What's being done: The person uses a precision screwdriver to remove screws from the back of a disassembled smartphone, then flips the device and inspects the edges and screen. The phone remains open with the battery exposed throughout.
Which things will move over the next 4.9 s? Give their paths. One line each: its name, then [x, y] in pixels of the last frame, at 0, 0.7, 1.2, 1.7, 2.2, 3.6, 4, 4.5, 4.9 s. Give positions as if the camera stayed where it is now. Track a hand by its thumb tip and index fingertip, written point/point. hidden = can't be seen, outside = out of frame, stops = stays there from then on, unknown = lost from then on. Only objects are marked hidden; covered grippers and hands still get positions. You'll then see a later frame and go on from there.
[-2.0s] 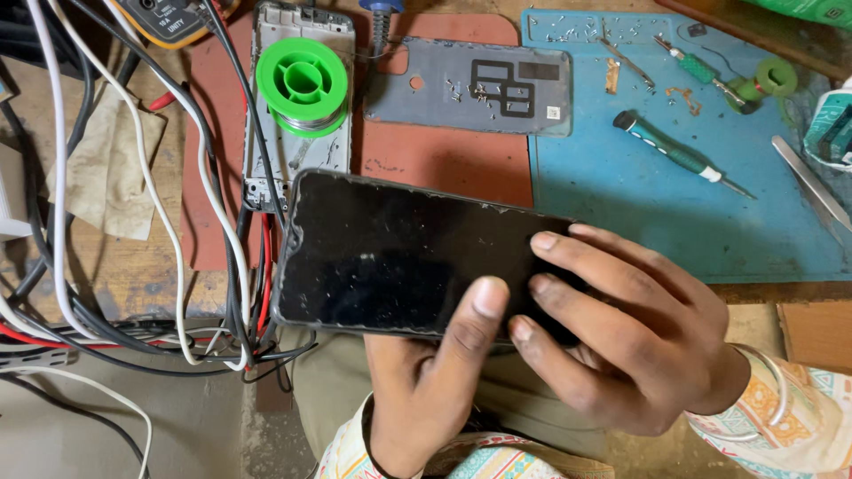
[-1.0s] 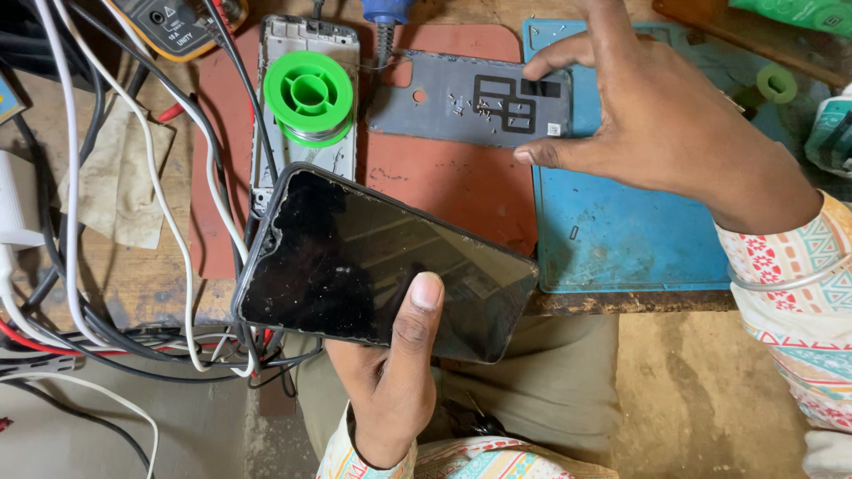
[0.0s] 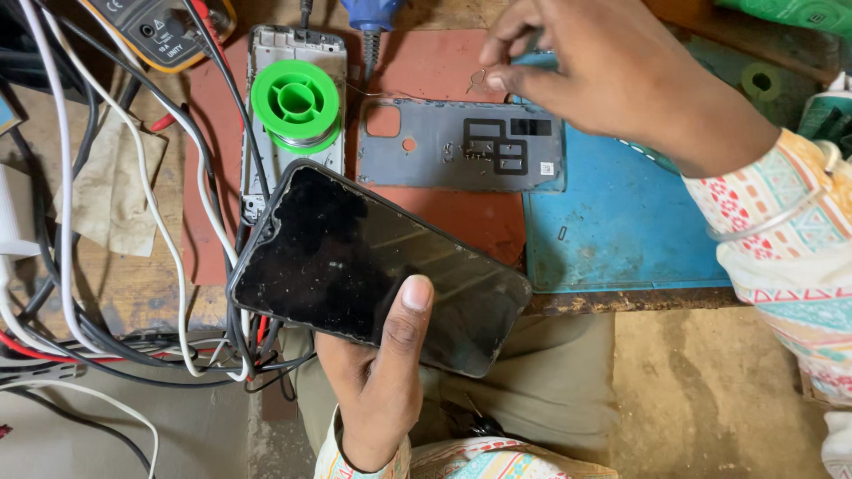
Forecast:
black smartphone with exposed battery: [379, 269] [414, 262] [512, 265] [501, 210] [496, 205] [494, 197] [483, 207] [499, 200] [499, 205]
thin metal SIM ejector pin: hidden hidden [664, 96] [606, 163] [537, 187] hidden hidden hidden hidden
left hand: [415, 289]/[409, 284] [429, 311]/[424, 276] [490, 343]/[472, 294] [453, 227]/[482, 175] [462, 223]/[487, 172] [460, 231]/[471, 171] [461, 228]/[474, 173] [455, 224]/[472, 181] [455, 231]/[471, 182]
right hand: [499, 81]/[504, 49] [503, 96]/[492, 67] [652, 120]/[657, 92] [609, 168]/[635, 144] [557, 170]/[570, 152] unknown

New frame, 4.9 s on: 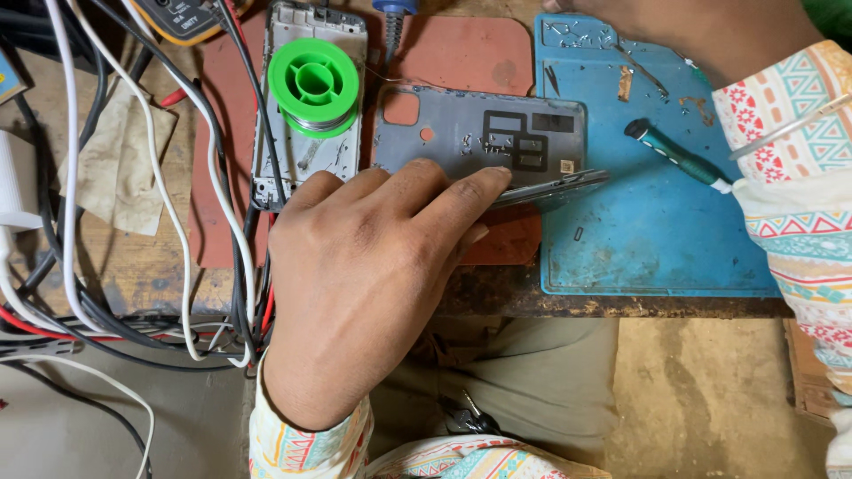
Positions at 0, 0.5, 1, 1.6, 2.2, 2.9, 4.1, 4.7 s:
black smartphone with exposed battery: [519, 196] [518, 194] [523, 192] [520, 196] [521, 198] [530, 220] [515, 213] [491, 218]
black SIM tray with red and white card: hidden hidden hidden hidden hidden [529, 111] [498, 134] [498, 134]
left hand: [473, 220]/[492, 171] [475, 220]/[493, 171] [475, 220]/[495, 170] [484, 230]/[501, 173] [484, 229]/[498, 177] [462, 242]/[500, 196] [462, 235]/[485, 189] [467, 244]/[470, 195]
right hand: [582, 56]/[568, 20] [609, 29]/[598, 4] [586, 35]/[577, 15] [596, 193]/[573, 162] [606, 204]/[573, 168] [540, 121]/[537, 77] [598, 211]/[546, 117] [566, 236]/[459, 148]

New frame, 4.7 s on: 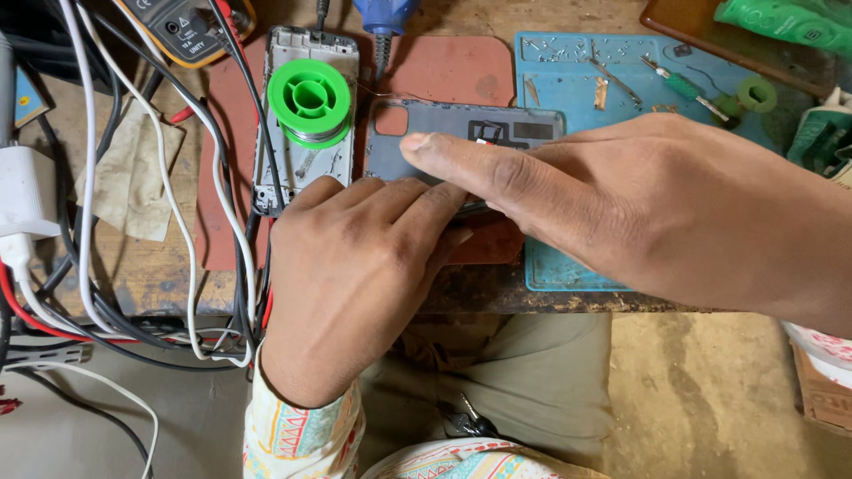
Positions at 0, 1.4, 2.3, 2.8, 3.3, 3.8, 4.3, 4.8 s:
black smartphone with exposed battery: [473, 209] [435, 135] [506, 141] [521, 185] [534, 202] [538, 216] [539, 235] [524, 244]
left hand: [452, 234]/[452, 188] [484, 208]/[364, 138] [536, 256]/[425, 95] [503, 278]/[460, 123] [506, 279]/[498, 127] [499, 285]/[522, 139] [491, 303]/[527, 156] [516, 307]/[520, 187]
right hand: [540, 222]/[435, 142] [533, 207]/[686, 85] [608, 137]/[633, 62] [618, 195]/[629, 142] [650, 216]/[638, 181] [641, 238]/[614, 205] [644, 250]/[608, 196] [601, 265]/[629, 194]

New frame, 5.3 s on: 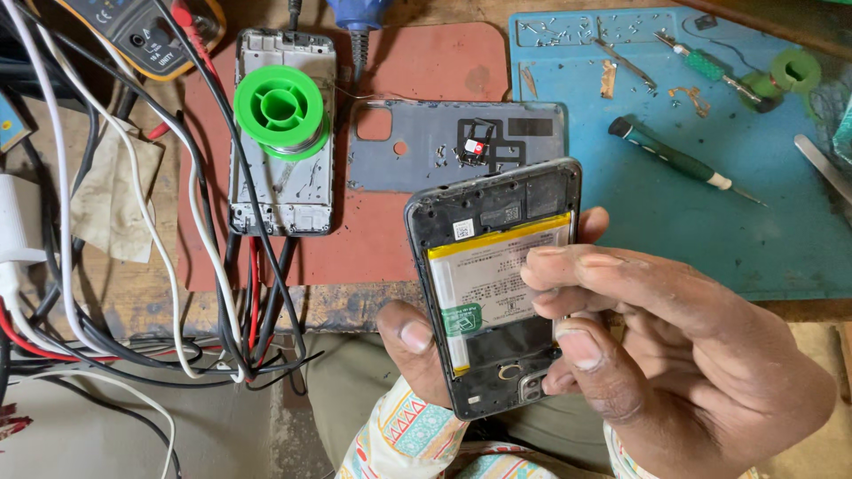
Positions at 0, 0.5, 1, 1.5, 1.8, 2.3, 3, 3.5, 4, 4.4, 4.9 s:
black smartphone with exposed battery: [499, 283] [573, 280] [554, 289] [523, 296] [517, 292] [453, 258] [599, 137] [609, 172] [598, 220] [596, 263] [572, 267]
left hand: [488, 342]/[505, 211] [560, 377]/[474, 177] [551, 360]/[469, 195] [499, 366]/[499, 214] [489, 356]/[499, 203] [437, 295]/[434, 192] [491, 210]/[485, 164] [496, 226]/[486, 173] [457, 252]/[477, 214] [463, 284]/[493, 251] [445, 316]/[477, 263]
right hand: [588, 332]/[608, 254] [711, 333]/[729, 248] [682, 331]/[704, 285] [656, 346]/[649, 306] [650, 333]/[637, 266] [549, 297]/[579, 257] [676, 122]/[713, 64] [626, 186]/[718, 102] [598, 255]/[731, 153] [636, 284]/[573, 262] [554, 280]/[678, 168]

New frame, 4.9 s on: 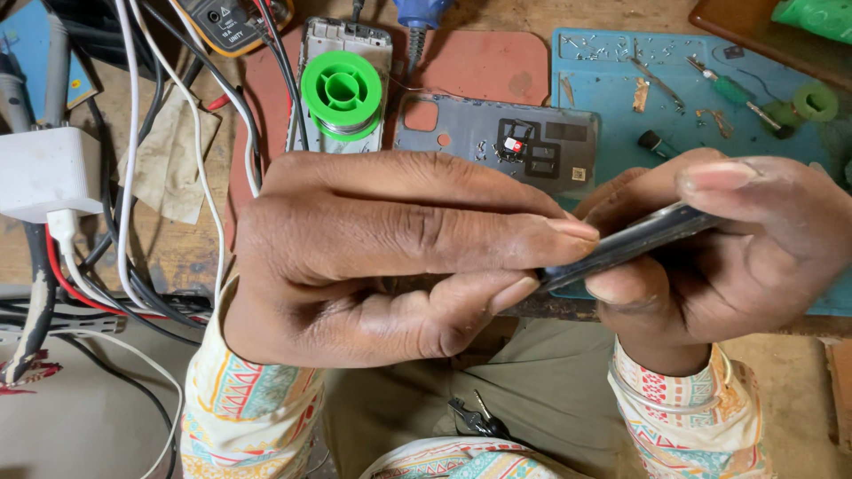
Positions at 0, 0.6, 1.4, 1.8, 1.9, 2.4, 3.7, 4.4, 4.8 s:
black smartphone with exposed battery: [626, 246] [635, 275] [638, 277] [619, 270] [714, 281] [475, 267] [510, 288] [447, 236] [461, 219]
left hand: [514, 277]/[557, 225] [545, 299]/[580, 264] [597, 312]/[566, 287] [601, 277]/[518, 238] [553, 244]/[500, 163] [376, 280]/[541, 233] [412, 294]/[572, 281] [383, 204]/[489, 182] [469, 244]/[408, 143]
right hand: [595, 267]/[720, 171] [638, 308]/[586, 284] [657, 279]/[586, 248] [626, 222]/[620, 234] [585, 253]/[617, 217] [616, 312]/[660, 179] [606, 335]/[670, 279] [524, 354]/[537, 323] [565, 344]/[574, 304]

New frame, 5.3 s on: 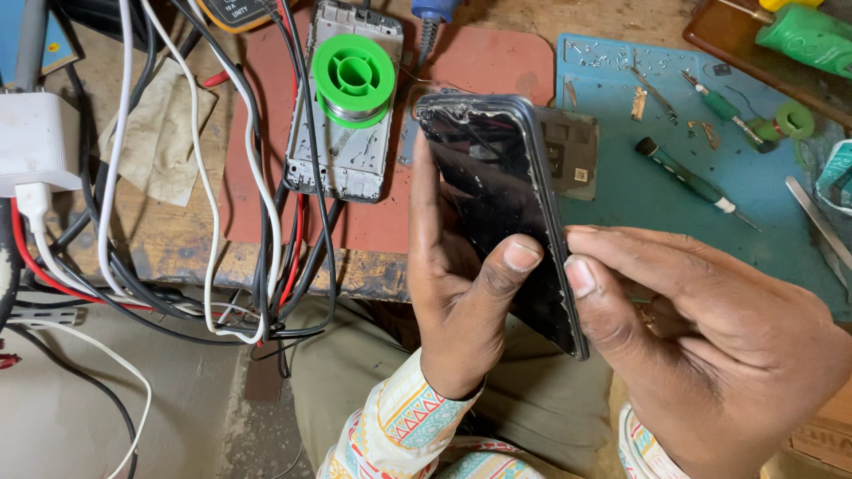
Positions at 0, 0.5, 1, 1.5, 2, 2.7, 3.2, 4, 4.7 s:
black smartphone with exposed battery: [503, 213] [520, 210] [536, 210] [534, 200] [567, 199] [585, 208] [547, 216] [560, 272] [471, 317]
left hand: [535, 241]/[433, 134] [558, 232]/[451, 126] [573, 237]/[465, 125] [572, 227]/[471, 122] [596, 229]/[492, 119] [612, 242]/[502, 127] [599, 267]/[466, 153] [544, 336]/[385, 168] [529, 382]/[440, 243]
right hand: [589, 262]/[605, 225] [607, 295]/[613, 255] [617, 301]/[616, 271] [616, 328]/[621, 295] [626, 337]/[632, 299] [640, 312]/[648, 278] [636, 304]/[649, 272] [676, 335]/[652, 247] [715, 271]/[715, 249]

